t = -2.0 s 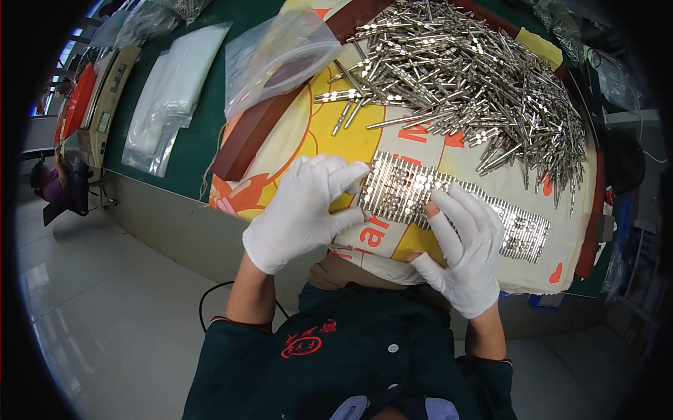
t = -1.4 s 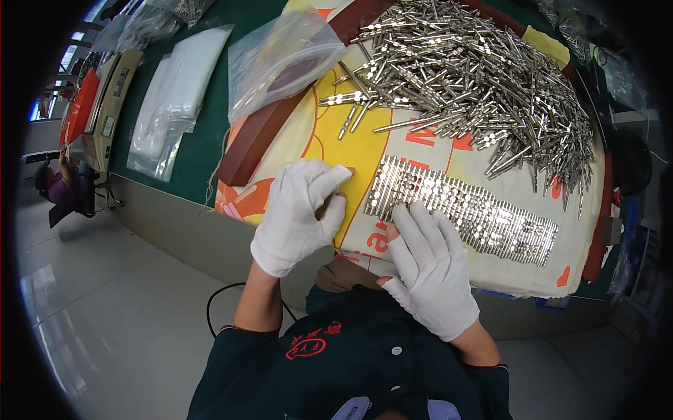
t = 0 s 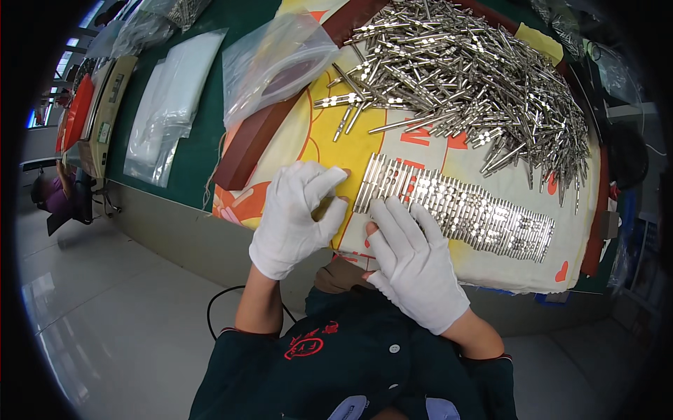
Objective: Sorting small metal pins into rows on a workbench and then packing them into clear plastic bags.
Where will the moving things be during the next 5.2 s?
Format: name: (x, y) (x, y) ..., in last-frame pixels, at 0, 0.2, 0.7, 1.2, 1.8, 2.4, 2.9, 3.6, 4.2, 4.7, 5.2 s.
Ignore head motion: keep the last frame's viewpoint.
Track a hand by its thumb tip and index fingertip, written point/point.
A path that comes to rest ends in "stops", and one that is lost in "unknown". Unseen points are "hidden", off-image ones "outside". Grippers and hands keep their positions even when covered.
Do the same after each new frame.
grey sanding sponge block: (610, 225) (610, 225) (610, 225) (610, 225) (610, 225) (611, 226) (402, 238) (301, 255) (334, 217) (323, 278) (351, 206)
single metal pin: hidden hidden (400, 194) (390, 193) (366, 186) (421, 211) (336, 232) (297, 251) (306, 249) (310, 262) (313, 257)
row of aligned metal pins: (457, 207) (492, 226) stops
left hand: (337, 205)/(340, 179) (359, 228)/(350, 175) (367, 218)/(359, 178) (368, 219)/(366, 176) (345, 200)/(349, 188) (394, 225)/(406, 212) (322, 246)/(323, 237) (288, 260)/(286, 255) (291, 260)/(290, 256) (299, 269)/(300, 263) (291, 262)/(292, 254)
right hand: (370, 278)/(373, 228) (421, 226)/(414, 201) (422, 178)/(400, 158) (410, 170)/(408, 166) (521, 200)/(534, 179) (600, 228)/(616, 223) (423, 262)/(410, 209) (339, 273)/(286, 232) (364, 243)/(328, 182) (352, 285)/(310, 241) (379, 240)/(354, 165)

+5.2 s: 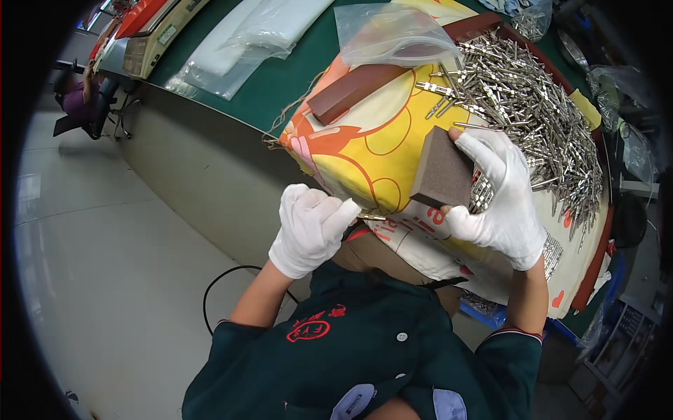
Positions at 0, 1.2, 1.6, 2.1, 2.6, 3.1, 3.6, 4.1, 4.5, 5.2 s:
grey sanding sponge block: (443, 170) (431, 196) (409, 220) (436, 177) (461, 176) (455, 178) (433, 206) (421, 232) (493, 155) (548, 174)
single metal pin: (369, 216) (361, 200) (378, 224) (390, 241) (378, 205) (371, 193) (381, 196) (386, 225) (389, 208) (388, 191)
left hand: (341, 216)/(353, 204) (349, 208)/(349, 225) (365, 224)/(362, 241) (370, 233)/(372, 233) (363, 209)/(360, 223) (356, 196)/(359, 216) (360, 198)/(363, 218) (382, 230)/(375, 244) (377, 212)/(369, 233) (380, 197)/(380, 215)
right hand: (449, 211)/(454, 139) (442, 227)/(445, 166) (420, 246)/(408, 189) (443, 217)/(437, 152) (464, 211)/(473, 145) (459, 215)/(467, 148) (441, 233)/(434, 175) (437, 244)/(422, 197) (490, 195)/(503, 126) (536, 206)/(579, 160)

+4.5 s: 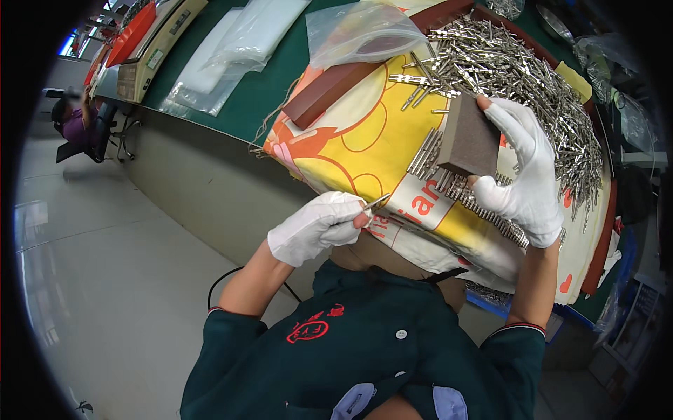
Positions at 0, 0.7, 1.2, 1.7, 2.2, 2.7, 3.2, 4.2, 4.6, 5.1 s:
grey sanding sponge block: (469, 136) (532, 150) (618, 245) (615, 242) stops
single metal pin: (373, 203) (369, 186) (414, 145) (412, 152) (414, 153) hidden hidden hidden hidden hidden
row of aligned metal pins: (470, 194) (470, 194) (470, 194) (470, 194) (470, 194) (490, 193) (490, 195) (485, 192) (487, 194) (492, 197)
left hand: (362, 207)/(356, 229) (361, 192)/(364, 210) (398, 161)/(395, 154) (388, 181)/(392, 161) (385, 180)/(394, 163) (415, 226)/(437, 170) (407, 239)/(420, 173) (364, 166)/(384, 144) (369, 160)/(398, 147) (414, 208)/(440, 185)
right hand: (474, 178)/(476, 105) (525, 185)/(565, 129) (607, 245)/(619, 255) (607, 246)/(617, 254) (607, 245)/(617, 255) (606, 248)/(616, 257) (605, 248)/(616, 255) stops

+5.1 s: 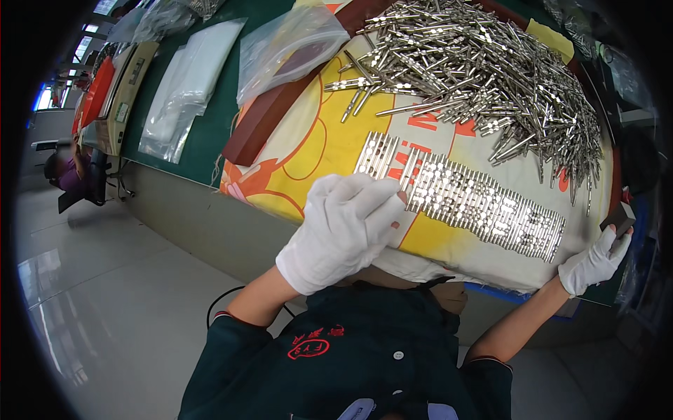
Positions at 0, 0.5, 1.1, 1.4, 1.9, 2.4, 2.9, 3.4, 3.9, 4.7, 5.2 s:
grey sanding sponge block: (619, 219) (618, 218) (618, 217) (618, 217) (617, 216) (618, 219) (616, 217) (606, 224) (606, 225) (608, 234) (609, 233)
row of aligned metal pins: (464, 197) (463, 197) (463, 196) (462, 196) (462, 196) (464, 197) (467, 197) (482, 207) stops
left hand: (374, 225)/(394, 198) (389, 257)/(402, 207) (382, 243)/(383, 199) (377, 242)/(376, 203) (391, 253)/(396, 209) (402, 265)/(408, 204) (407, 266)/(419, 207) (403, 256)/(416, 205) (379, 211)/(434, 147) outside unknown
right hand: (611, 226)/(624, 228) (611, 227)/(624, 228) (610, 226)/(624, 227) (610, 226)/(624, 226) (610, 224)/(624, 227) (610, 227)/(625, 228) (608, 223)/(625, 227) (598, 234)/(616, 233) (594, 232)/(614, 233) (593, 237)/(616, 241) (599, 234)/(617, 241)

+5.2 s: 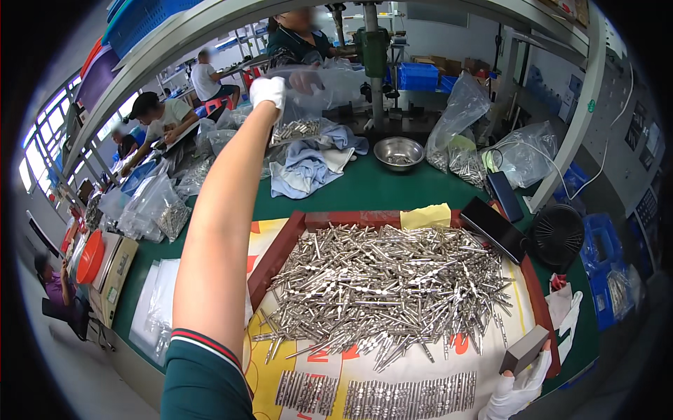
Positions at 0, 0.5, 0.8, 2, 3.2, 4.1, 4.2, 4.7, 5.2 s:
grey sanding sponge block: (525, 351) (519, 357) (533, 330) (534, 323) (530, 328) (531, 328) (530, 328) (532, 327) (527, 330)
clear plastic bag of metal pins: (297, 110) (251, 89) hidden hidden hidden hidden hidden hidden hidden
left hand: (273, 81)/(268, 85) (265, 68)/(269, 71) (266, 132)/(269, 125) outside/(317, 403) outside/(344, 414) outside/(372, 419) outside/(368, 419) outside outside
right hand: (505, 366)/(543, 343) (503, 378)/(543, 354) (514, 352)/(546, 329) (526, 336)/(546, 319) (519, 343)/(546, 322) (517, 342)/(544, 321) (517, 341)/(544, 321) (519, 341)/(545, 321) (510, 344)/(540, 323)

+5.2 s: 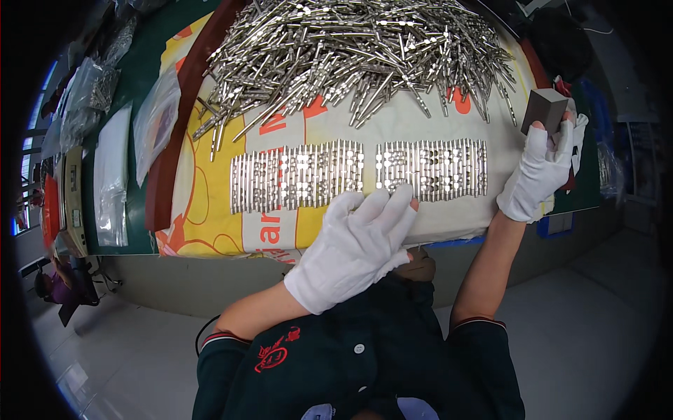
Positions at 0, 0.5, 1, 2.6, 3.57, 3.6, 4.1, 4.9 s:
grey sanding sponge block: (545, 111) (544, 111) (545, 112) (551, 123) (565, 137) stops
row of aligned metal pins: (359, 172) (357, 170) (362, 169) (373, 169) (370, 174) (370, 174) (371, 169) (375, 147)
left hand: (395, 264)/(405, 208) (373, 262)/(376, 202) (383, 266)/(391, 206) (418, 252)/(437, 192) (445, 253)/(463, 195) (442, 253)/(460, 195) (420, 255)/(427, 195) (428, 230)/(429, 158)
right hand: (529, 118)/(558, 113) (528, 118)/(557, 112) (530, 117)/(559, 112) (541, 128)/(566, 123) (567, 147)/(572, 132) (566, 146)/(572, 133) (566, 148)/(568, 130) (565, 145)/(568, 128)

